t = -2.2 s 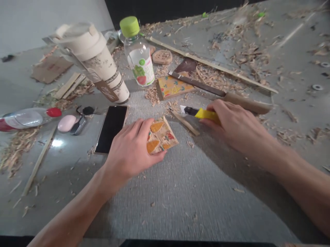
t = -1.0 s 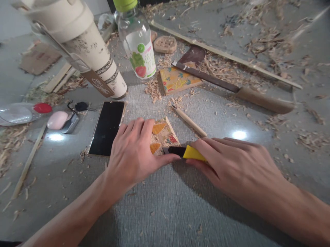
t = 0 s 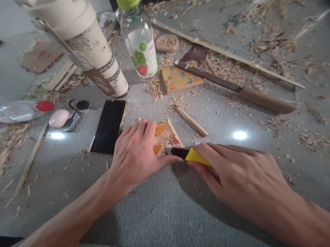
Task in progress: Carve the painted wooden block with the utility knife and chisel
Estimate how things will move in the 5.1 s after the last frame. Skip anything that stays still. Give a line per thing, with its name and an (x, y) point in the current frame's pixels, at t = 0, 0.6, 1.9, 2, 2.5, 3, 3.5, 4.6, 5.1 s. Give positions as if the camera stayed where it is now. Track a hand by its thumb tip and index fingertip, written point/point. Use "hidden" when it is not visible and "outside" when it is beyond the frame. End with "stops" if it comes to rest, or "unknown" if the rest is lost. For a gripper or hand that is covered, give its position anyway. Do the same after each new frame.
left hand: (181, 152)/(156, 135) (183, 150)/(156, 137) (183, 156)/(157, 138) (182, 155)/(157, 138) (182, 163)/(158, 139) (186, 161)/(159, 140) (184, 156)/(160, 141) (187, 157)/(161, 141) (186, 155)/(160, 141)
right hand: (195, 159)/(202, 163) (196, 156)/(203, 161) (193, 158)/(204, 164) (192, 158)/(204, 163) (196, 162)/(204, 163) (196, 163)/(209, 168) (198, 161)/(208, 168) stops

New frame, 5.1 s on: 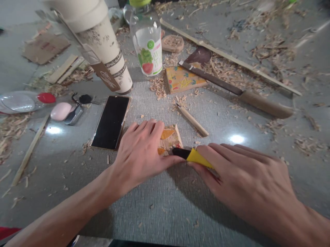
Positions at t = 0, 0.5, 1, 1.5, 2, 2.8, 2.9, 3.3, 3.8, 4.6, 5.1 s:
yellow utility knife: (195, 156) (202, 149) (198, 155) (198, 156) (196, 156) (197, 158) (197, 158) (196, 153) (209, 137) (203, 144) (203, 146)
carved wooden block painted with carrots: (164, 141) (165, 142) (163, 139) (164, 139) (164, 140) (164, 141) (164, 141) (168, 143) (162, 134) (166, 146) (175, 144)
left hand: (187, 153)/(161, 138) (182, 164)/(161, 136) (170, 155)/(162, 128) (183, 162)/(164, 127) (187, 157)/(163, 131) (189, 160)/(163, 133) (188, 159)/(163, 134) (184, 154)/(165, 140) (176, 141)/(159, 122) (165, 139)/(152, 128) (172, 144)/(166, 123)
right hand: (200, 157)/(206, 167) (202, 154)/(210, 156) (198, 160)/(207, 162) (196, 160)/(208, 164) (196, 158)/(206, 165) (195, 161)/(207, 166) (195, 160)/(207, 165) (199, 156)/(206, 163) (204, 143)/(215, 147) (198, 148)/(208, 151) (199, 150)/(207, 152)

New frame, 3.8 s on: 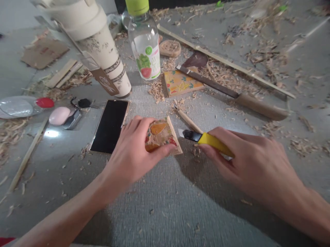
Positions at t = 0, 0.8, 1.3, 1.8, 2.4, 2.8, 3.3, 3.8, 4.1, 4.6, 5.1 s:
yellow utility knife: (207, 140) (202, 147) (202, 149) (199, 154) (196, 152) (197, 151) (196, 152) (196, 152) (195, 151) (198, 152) (197, 153)
carved wooden block painted with carrots: (161, 137) (166, 149) (174, 148) (175, 147) (175, 149) (176, 149) (175, 147) (176, 147) (176, 146) (174, 143) (175, 143)
left hand: (176, 145)/(158, 126) (164, 142)/(151, 132) (171, 148)/(165, 127) (187, 156)/(161, 132) (183, 156)/(161, 137) (186, 153)/(162, 136) (186, 152)/(161, 134) (187, 152)/(162, 134) (186, 152)/(161, 135) (184, 155)/(160, 133) (187, 155)/(161, 133)
right hand: (203, 146)/(214, 150) (197, 151)/(207, 154) (198, 154)/(206, 155) (196, 158)/(207, 162) (197, 156)/(205, 160) (195, 157)/(206, 160) (196, 156)/(208, 162) (195, 157)/(206, 162) (195, 155)/(205, 161) (199, 155)/(205, 158) (197, 157)/(203, 159)

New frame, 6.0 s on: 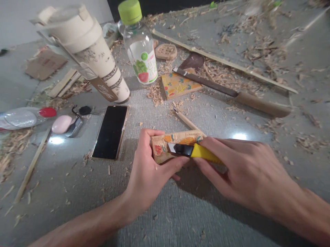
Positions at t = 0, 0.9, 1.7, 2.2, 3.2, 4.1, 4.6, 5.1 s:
yellow utility knife: (199, 152) (201, 155) (200, 155) (201, 155) (202, 153) (200, 158) (201, 159) (200, 157)
left hand: (186, 159)/(161, 137) (186, 161)/(162, 137) (187, 160)/(162, 139) (189, 159)/(163, 139) (187, 160)/(164, 141) (190, 164)/(161, 139) (190, 164)/(162, 140) (192, 161)/(165, 142)
right hand: (199, 156)/(206, 158) (199, 159)/(208, 159) (200, 159)/(209, 161) (200, 157)/(210, 160) (201, 157)/(210, 160) (197, 165)/(207, 167) (196, 165)/(208, 171) (201, 161)/(211, 166)

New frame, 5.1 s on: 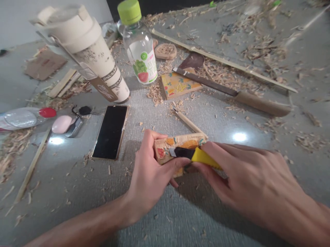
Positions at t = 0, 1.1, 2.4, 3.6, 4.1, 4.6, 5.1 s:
yellow utility knife: (200, 156) (202, 157) (201, 151) (204, 147) (206, 147) stops
carved wooden block painted with carrots: (179, 152) (181, 153) (182, 161) (182, 160) (179, 165) (183, 164) (183, 163)
left hand: (192, 161)/(165, 142) (192, 166)/(166, 143) (188, 159)/(169, 145) (175, 149)/(171, 142) (166, 146)/(166, 150) (168, 146)/(164, 140) (166, 148)/(164, 138)
right hand: (201, 160)/(211, 165) (202, 162)/(212, 163) (202, 152)/(215, 160) (203, 149)/(214, 155) (190, 158)/(208, 152) (191, 153)/(211, 151) (192, 153)/(211, 151)

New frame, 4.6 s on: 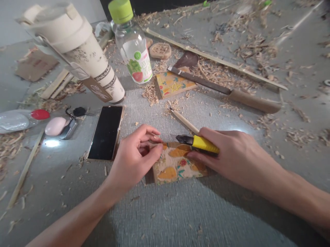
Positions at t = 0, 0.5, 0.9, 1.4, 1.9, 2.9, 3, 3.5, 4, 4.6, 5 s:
yellow utility knife: (202, 143) (201, 143) (201, 143) (201, 143) (201, 143) (201, 143) (201, 143) (201, 143) (199, 145) (202, 146) (194, 153)
carved wooden block painted with carrots: (179, 163) (179, 162) (179, 162) (179, 159) (180, 159) (177, 151) (177, 151) (178, 151) (174, 150) (172, 145) (171, 143)
left hand: (163, 145)/(159, 140) (161, 147)/(159, 138) (159, 144)/(160, 137) (154, 141)/(160, 134) (154, 143)/(160, 134) (155, 137)/(160, 128) (160, 140)/(160, 128) (155, 134)/(158, 127) (179, 156)/(161, 119) (180, 160)/(156, 129) (182, 157)/(152, 119)
right hand: (187, 152)/(206, 149) (187, 151)/(206, 149) (188, 150)/(206, 149) (189, 150)/(206, 148) (189, 150)/(205, 148) (190, 148)/(207, 150) (190, 149)/(206, 149) (190, 148)/(206, 149) (190, 149)/(204, 151) (193, 153)/(203, 149) (193, 158)/(197, 155)

